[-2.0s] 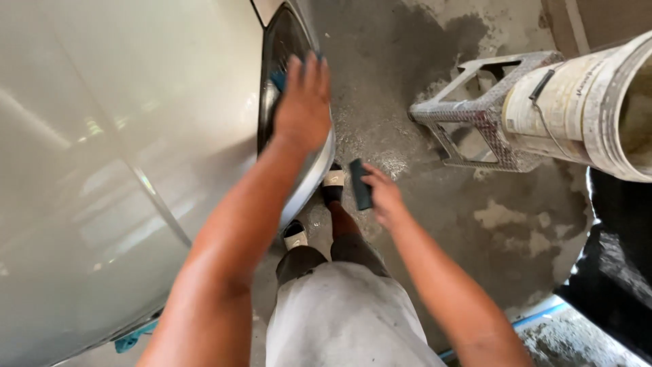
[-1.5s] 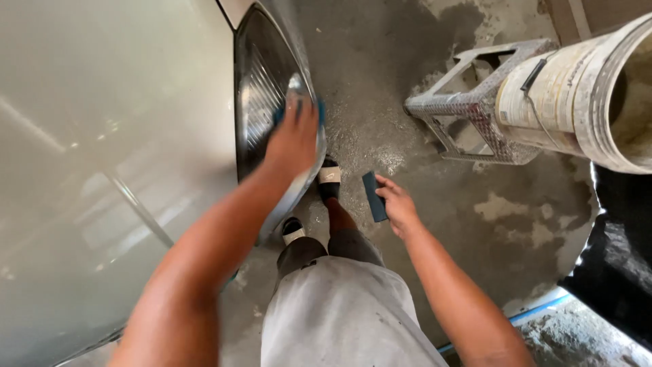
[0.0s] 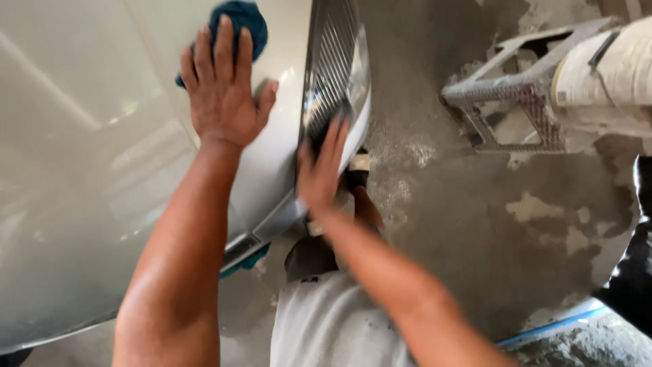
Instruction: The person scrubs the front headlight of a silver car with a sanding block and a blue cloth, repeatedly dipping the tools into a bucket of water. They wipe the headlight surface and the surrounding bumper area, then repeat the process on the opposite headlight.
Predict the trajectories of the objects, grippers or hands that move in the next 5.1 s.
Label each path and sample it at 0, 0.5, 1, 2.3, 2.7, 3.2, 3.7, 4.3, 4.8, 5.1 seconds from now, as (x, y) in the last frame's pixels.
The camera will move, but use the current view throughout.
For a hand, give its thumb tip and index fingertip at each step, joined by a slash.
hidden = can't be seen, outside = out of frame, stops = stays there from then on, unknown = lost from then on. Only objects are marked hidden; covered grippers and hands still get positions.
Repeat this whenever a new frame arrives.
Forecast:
blue cloth: (232, 33) (235, 32) (230, 32) (232, 30) (232, 27) (231, 25) (231, 23) (231, 26) (332, 112) (353, 19)
dark gray sanding block: (331, 124) (349, 59) (328, 14) hidden (330, 6) outside (329, 15) (317, 145) (356, 143) (426, 131)
left hand: (272, 83)/(241, 35) (276, 80)/(245, 31) (273, 81)/(241, 31) (273, 78)/(243, 30) (273, 75)/(244, 27) (273, 75)/(244, 27) (271, 74)/(241, 25) (273, 77)/(244, 27) (339, 156)/(340, 118) (364, 69)/(365, 28)
right hand: (310, 136)/(340, 113) (323, 66)/(362, 37) (301, 49)/(333, 2) (289, 135)/(314, 86) (302, 47)/outside (326, 14)/outside (303, 56)/(329, 6) (293, 168)/(316, 136) (363, 135)/(364, 121) (437, 120)/(427, 107)

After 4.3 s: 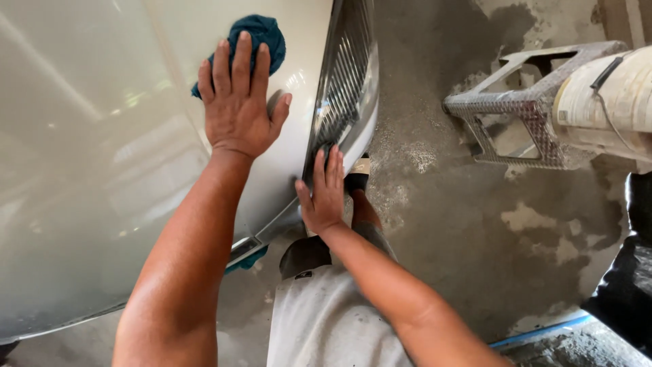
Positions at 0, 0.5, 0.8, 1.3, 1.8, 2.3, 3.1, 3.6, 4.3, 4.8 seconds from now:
blue cloth: (250, 45) (327, 129) (338, 58) (343, 114) (333, 83) (266, 187) (388, 187) (538, 164) outside outside
dark gray sanding block: (325, 159) (361, 155) (431, 148) (454, 156) (456, 174) (458, 242) (602, 323) outside outside outside
left hand: (287, 95)/(262, 47) (346, 171)/(349, 135) (375, 89)/(379, 50) (373, 139)/(382, 116) (364, 134)/(376, 106) (300, 250)/(300, 237) (461, 263)/(463, 247) outside outside outside
right hand: (300, 181)/(324, 150) (369, 149)/(370, 134) (442, 139)/(432, 124) (452, 150)/(452, 134) (455, 171)/(456, 153) (461, 242)/(463, 213) (608, 327)/(624, 299) outside outside outside

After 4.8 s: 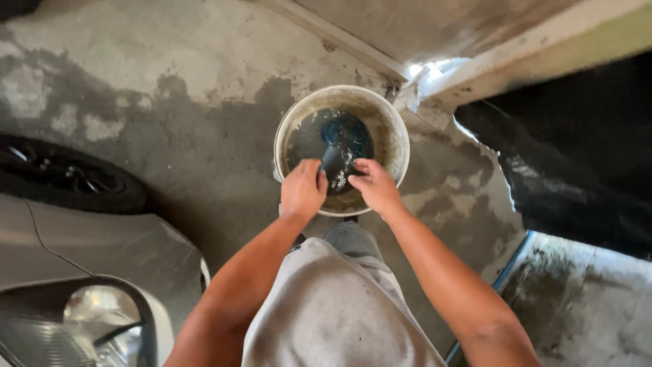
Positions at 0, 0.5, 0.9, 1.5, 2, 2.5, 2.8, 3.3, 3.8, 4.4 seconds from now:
blue cloth: (344, 133) (339, 132) (345, 173) (370, 132) (367, 140) (359, 124) (355, 156) (377, 122) (357, 119) (327, 159)
dark gray sanding block: (328, 163) (319, 149) (318, 153) (363, 164) (339, 166) (360, 177) (351, 184) (340, 166) (349, 180) (288, 209)
left hand: (322, 172)/(317, 164) (317, 163)/(312, 156) (315, 168)/(313, 164) (364, 161)/(362, 153) (335, 170)/(334, 164) (353, 170)/(356, 160) (349, 169)/(351, 156) (338, 169)/(340, 158) (346, 178)/(348, 165) (287, 215)/(282, 200)
right hand: (351, 178)/(356, 161) (340, 161)/(335, 135) (349, 180)/(341, 170) (362, 142)/(367, 131) (364, 149)/(368, 142) (354, 116)/(363, 120) (346, 157)/(350, 142) (366, 112)/(367, 112) (336, 132)/(350, 130) (326, 178)/(312, 154)

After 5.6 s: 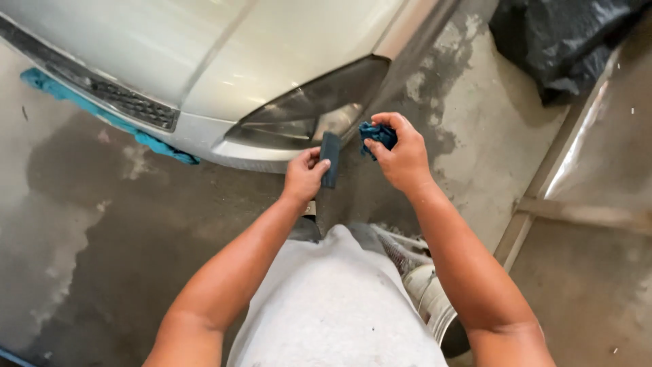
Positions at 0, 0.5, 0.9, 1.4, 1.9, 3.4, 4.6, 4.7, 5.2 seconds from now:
blue cloth: (377, 137) (315, 84) (335, 89) (308, 116) (365, 85) (302, 47) (276, 62) stops
dark gray sanding block: (329, 160) (267, 124) (295, 155) (369, 200) (356, 176) hidden (359, 85) (364, 85) (341, 93)
left hand: (327, 162)/(327, 151) (266, 125)/(260, 119) (296, 156)/(287, 156) (374, 200)/(364, 202) (359, 178)/(345, 182) (350, 57)/(325, 90) (381, 54)/(354, 88) (385, 57)/(359, 89) (360, 62)/(334, 93)
right hand: (369, 142)/(378, 122) (328, 86)/(315, 64) (359, 98)/(334, 103) (344, 126)/(327, 133) (382, 84)/(362, 96) (317, 55)/(312, 43) (288, 72)/(269, 84) (290, 71)/(274, 84) (291, 69)/(275, 79)

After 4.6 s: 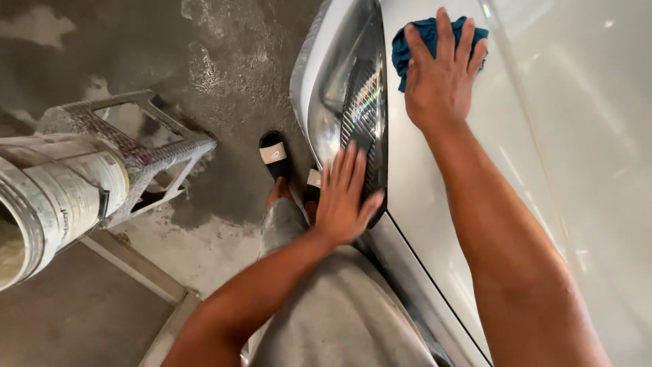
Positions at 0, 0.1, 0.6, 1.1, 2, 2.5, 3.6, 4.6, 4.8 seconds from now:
dark gray sanding block: (360, 148) (358, 154) (360, 121) (370, 93) (343, 122) (330, 136) (326, 141) (329, 168) (321, 154)
left hand: (382, 184)/(360, 141) (377, 189)/(355, 147) (385, 158)/(365, 113) (393, 137)/(376, 92) (363, 106)/(339, 75) (358, 164)/(330, 133) (351, 162)/(325, 138) (355, 180)/(329, 162) (344, 162)/(322, 154)
right hand: (414, 62)/(412, 26) (415, 65)/(409, 33) (416, 64)/(414, 37) (417, 70)/(417, 42) (420, 64)/(420, 37) (422, 61)/(422, 35) stops

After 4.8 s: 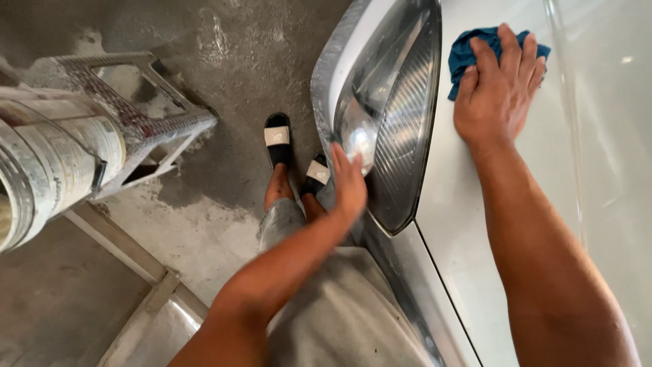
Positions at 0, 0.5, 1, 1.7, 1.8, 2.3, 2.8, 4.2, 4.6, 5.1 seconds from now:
blue cloth: (491, 56) (489, 57) (486, 62) (488, 70) (487, 72) (486, 75) (487, 73) (486, 73) (479, 46) (381, 53)
dark gray sanding block: (337, 151) (365, 111) (369, 77) (395, 79) (402, 34) (412, 19) (411, 15) (401, 130) (354, 107) (253, 132)
left hand: (361, 162)/(337, 150) (400, 156)/(366, 111) (393, 121)/(367, 79) (407, 128)/(394, 74) (420, 80)/(400, 36) (431, 64)/(411, 25) (425, 44)/(404, 19) (394, 164)/(405, 124) (352, 128)/(353, 103) (251, 140)/(253, 123)
right hand: (471, 71)/(473, 44) (469, 71)/(473, 44) (463, 76)/(469, 47) (463, 88)/(469, 59) (463, 90)/(470, 60) (461, 93)/(467, 63) (463, 91)/(469, 63) (461, 90)/(468, 61) (441, 68)/(458, 33) (354, 92)/(362, 76)

